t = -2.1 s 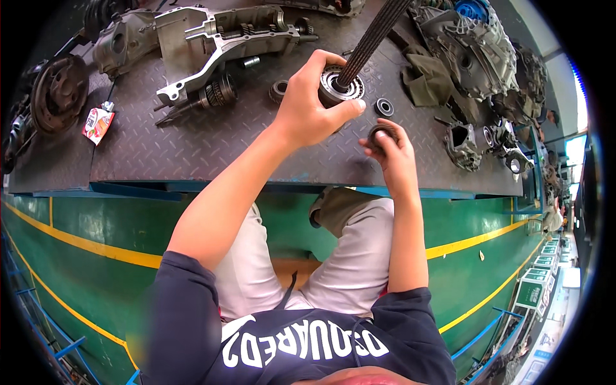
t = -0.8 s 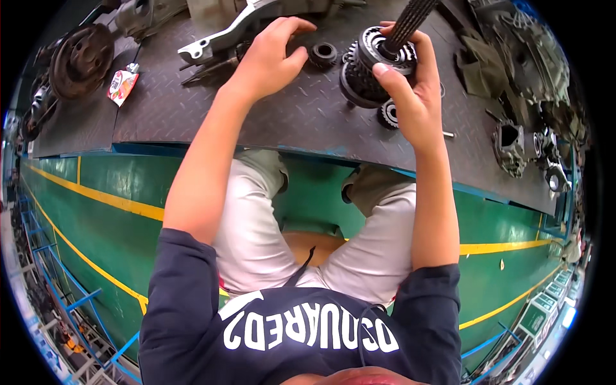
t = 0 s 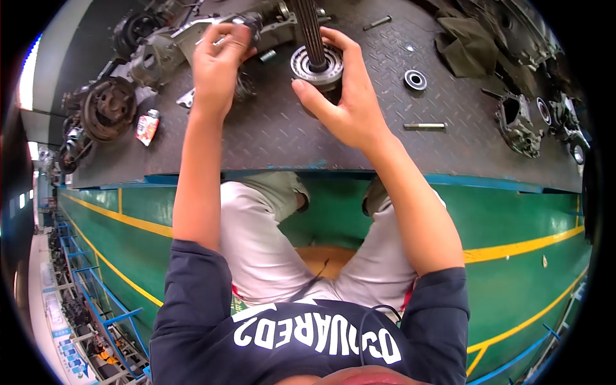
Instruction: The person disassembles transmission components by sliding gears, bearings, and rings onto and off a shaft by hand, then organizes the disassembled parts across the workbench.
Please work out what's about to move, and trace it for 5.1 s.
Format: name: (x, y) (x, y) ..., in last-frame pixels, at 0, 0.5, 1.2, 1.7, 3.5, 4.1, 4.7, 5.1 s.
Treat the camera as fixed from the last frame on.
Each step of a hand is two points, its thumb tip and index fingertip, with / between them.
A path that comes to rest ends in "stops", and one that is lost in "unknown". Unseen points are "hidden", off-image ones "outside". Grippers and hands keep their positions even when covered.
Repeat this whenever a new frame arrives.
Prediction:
long splined steel shaft: (313, 43) (283, 38) (291, 49) (289, 37) (311, 44) (339, 38) (393, 38) (376, 33)
small dark helical gear with collar: (246, 29) outside (296, 6) (312, 65) hidden (281, 118) stops
large steel bearing: (317, 65) (306, 76) (307, 72) (321, 79) (314, 73) (323, 71) (327, 77) hidden
left hand: (242, 28)/(244, 33) outside (284, 18)/outside (305, 85)/(304, 15) unknown
right hand: (300, 88)/(329, 33) (288, 96)/(309, 48) (281, 98)/(326, 30) (288, 98)/(343, 27) (300, 91)/(330, 33) (314, 93)/(332, 46) (328, 88)/(355, 29) unknown

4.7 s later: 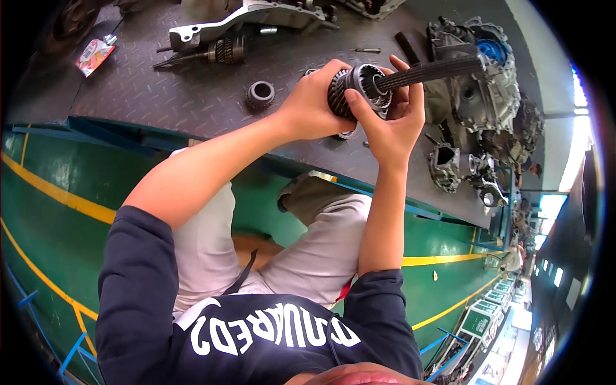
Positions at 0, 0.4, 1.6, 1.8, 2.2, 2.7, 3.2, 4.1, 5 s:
long splined steel shaft: (404, 77) (394, 67) (377, 61) (378, 59) (375, 61) (380, 61) (364, 58) (370, 61) (382, 58)
large steel bearing: (370, 87) (537, 59) (363, 110) stops
silver thrust washer: hidden hidden (351, 77) (348, 76) (349, 77) (360, 76) (393, 57) hidden hidden
wide flat helical gear: (340, 93) (342, 86) (346, 87) (342, 85) (344, 87) (341, 84) (337, 86) (341, 86) (349, 83)
compact thick helical gear: (350, 90) (354, 83) (348, 83) (346, 81) (347, 83) (348, 82) (341, 79) (351, 81) (358, 76)
left hand: (355, 123)/(352, 77) (357, 112)/(351, 68) (352, 113)/(345, 69) (350, 111)/(343, 69) stops
right hand: (348, 91)/(391, 59) (528, 65)/(523, 49) (485, 27)/(484, 20) (452, 56)/(461, 49) (365, 109)/(379, 92) (342, 84)/(357, 65) (394, 68)/(406, 61) (334, 91)/(360, 50) (331, 95)/(373, 48)

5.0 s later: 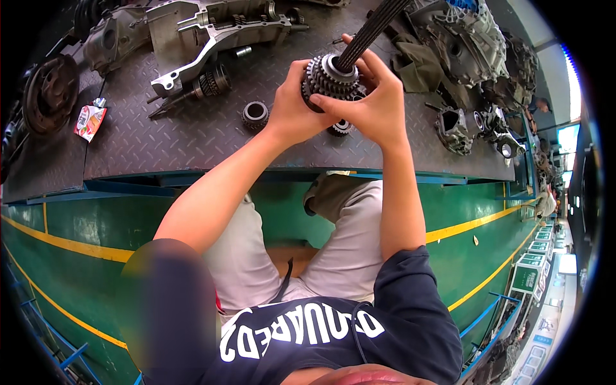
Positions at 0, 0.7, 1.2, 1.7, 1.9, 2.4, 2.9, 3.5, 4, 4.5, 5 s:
long splined steel shaft: (357, 46) (348, 60) (339, 60) (333, 59) (335, 59) (346, 57) (350, 54) (350, 52) (349, 54) (346, 52) (375, 64)
wide flat helical gear: (327, 85) (375, 90) (394, 93) (395, 106) stops
compact thick helical gear: (336, 73) (381, 88) (400, 96) (406, 112) (425, 117) (420, 125) stops
thin toothed synchronizer ring: hidden (329, 90) (325, 90) (324, 89) (324, 89) (325, 88) (324, 88) (324, 89) (325, 90) (336, 65) (465, 12)
large dark synchronizer hub: hidden (326, 98) (322, 98) (320, 96) (322, 95) (323, 95) (320, 94) (320, 94) (320, 95) (320, 93) (338, 91)
left hand: (344, 109)/(320, 68) (347, 108)/(330, 75) (341, 108)/(325, 76) (340, 108)/(324, 76) (340, 109)/(325, 76) (342, 110)/(321, 70) (344, 109)/(321, 71) (342, 108)/(322, 71) (343, 108)/(321, 71) (344, 112)/(318, 67) (351, 111)/(334, 74)
right hand: (319, 97)/(344, 40) (465, 8)/outside (379, 98)/(391, 84) (388, 117)/(400, 96) (407, 114)/(418, 100) (339, 110)/(353, 65) (325, 99)/(328, 82) (326, 94)/(333, 80) (326, 95)/(335, 74) (332, 83)/(346, 45) (466, 18)/(462, 7)

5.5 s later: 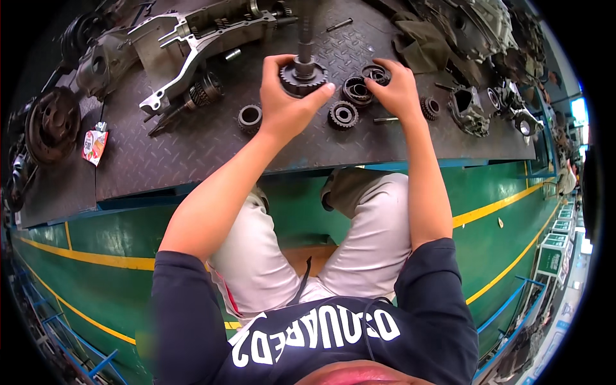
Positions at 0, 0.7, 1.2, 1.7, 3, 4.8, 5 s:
long splined steel shaft: (305, 40) (303, 51) (306, 28) (297, 46) (371, 39) (360, 52) (363, 49)
large dark synchronizer hub: (303, 78) (305, 94) (309, 75) (315, 24) (288, 57) (270, 64) (264, 74)
left hand: (330, 88)/(297, 62) (330, 114)/(299, 68) (338, 91)/(311, 59) (345, 45)/(317, 24) (314, 66)/(287, 50) (287, 81)/(267, 61) (278, 85)/(261, 62)
right hand: (367, 77)/(375, 59) (309, 16)/(303, 7) (313, 19)/outside (325, 62)/(310, 41) (352, 48)/(347, 58) (342, 60)/(342, 57) (349, 56)/(350, 49)

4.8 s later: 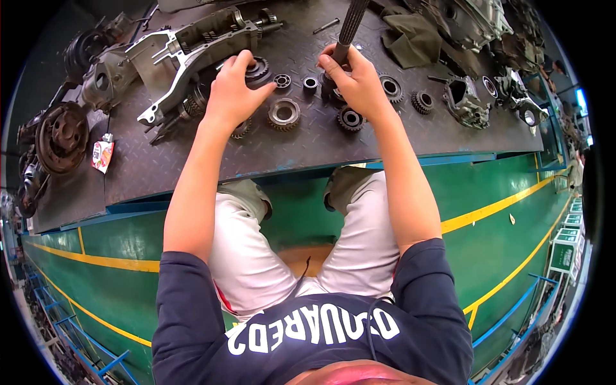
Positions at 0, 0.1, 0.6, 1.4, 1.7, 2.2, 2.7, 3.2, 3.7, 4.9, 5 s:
long splined steel shaft: (342, 50) (343, 47) (350, 48) (329, 45) (326, 42) (341, 43) (341, 46) (324, 55) (330, 47) (328, 53) (340, 39)
large dark synchronizer hub: (255, 71) (253, 80) (247, 85) stops
needle roller bearing cage: hidden hidden (322, 73) (294, 69) (295, 68) (312, 64) (330, 55) (322, 59) (329, 43) (317, 84) (321, 73)
left hand: (276, 86)/(255, 68) (269, 89)/(251, 69) (313, 91)/(301, 75) (270, 75)/(282, 93) (269, 75)/(285, 93) (300, 82)/(293, 74) (308, 95)/(301, 84) (320, 118)/(317, 104) (320, 109)/(317, 88) (317, 106)/(309, 88) (315, 99)/(308, 80)
right hand: (323, 60)/(325, 57) (328, 56)/(330, 48) (357, 34)/(351, 35) (299, 78)/(316, 34) (298, 77)/(306, 43) (316, 69)/(326, 37) (330, 63)/(336, 29) (320, 67)/(342, 23) (332, 52)/(357, 11) (318, 71)/(316, 58) (326, 52)/(326, 42)

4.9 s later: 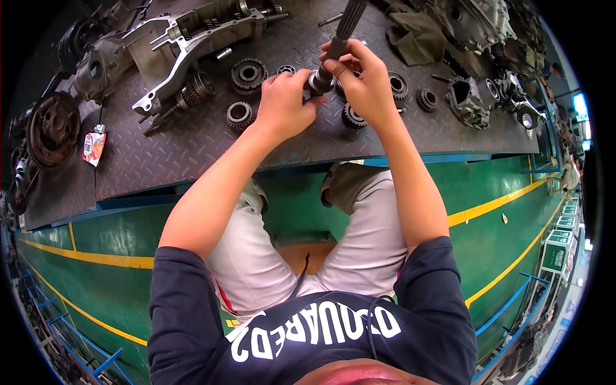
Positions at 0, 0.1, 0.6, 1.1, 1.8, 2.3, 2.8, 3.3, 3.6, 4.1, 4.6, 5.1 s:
long splined steel shaft: (338, 46) (351, 32) (360, 26) (359, 32) (356, 35) (356, 35) (356, 35) (356, 35) (356, 35) (356, 35) (356, 35) hidden
compact thick helical gear: (426, 99) (426, 99) (426, 99) hidden hidden (432, 99) (422, 64) (336, 102) (324, 106) (324, 129) stops
needle roller bearing cage: (324, 77) (327, 66) (335, 29) (337, 37) (327, 38) (327, 38) (327, 38) (327, 38) (327, 38) (327, 38) (327, 38) hidden
left hand: (321, 99)/(314, 81) (320, 92)/(313, 73) (301, 91)/(291, 64) (327, 127)/(329, 108) (255, 97)/(256, 83) (233, 97)/(236, 83) (267, 124)/(268, 104) (279, 145)/(280, 115) (295, 142)/(293, 120) (290, 131)/(285, 113) (294, 110)/(301, 92) (315, 138)/(323, 104)
right hand: (327, 63)/(325, 51) (336, 45)/(336, 35) (354, 18)/(351, 24) (344, 29)/(346, 33) (412, 89)/(402, 58) (414, 100)/(426, 79) (420, 60)/(393, 42) (337, 86)/(320, 71) (324, 113)/(321, 86) (333, 104)/(331, 82) (347, 80)/(351, 67) (354, 77)/(360, 62)

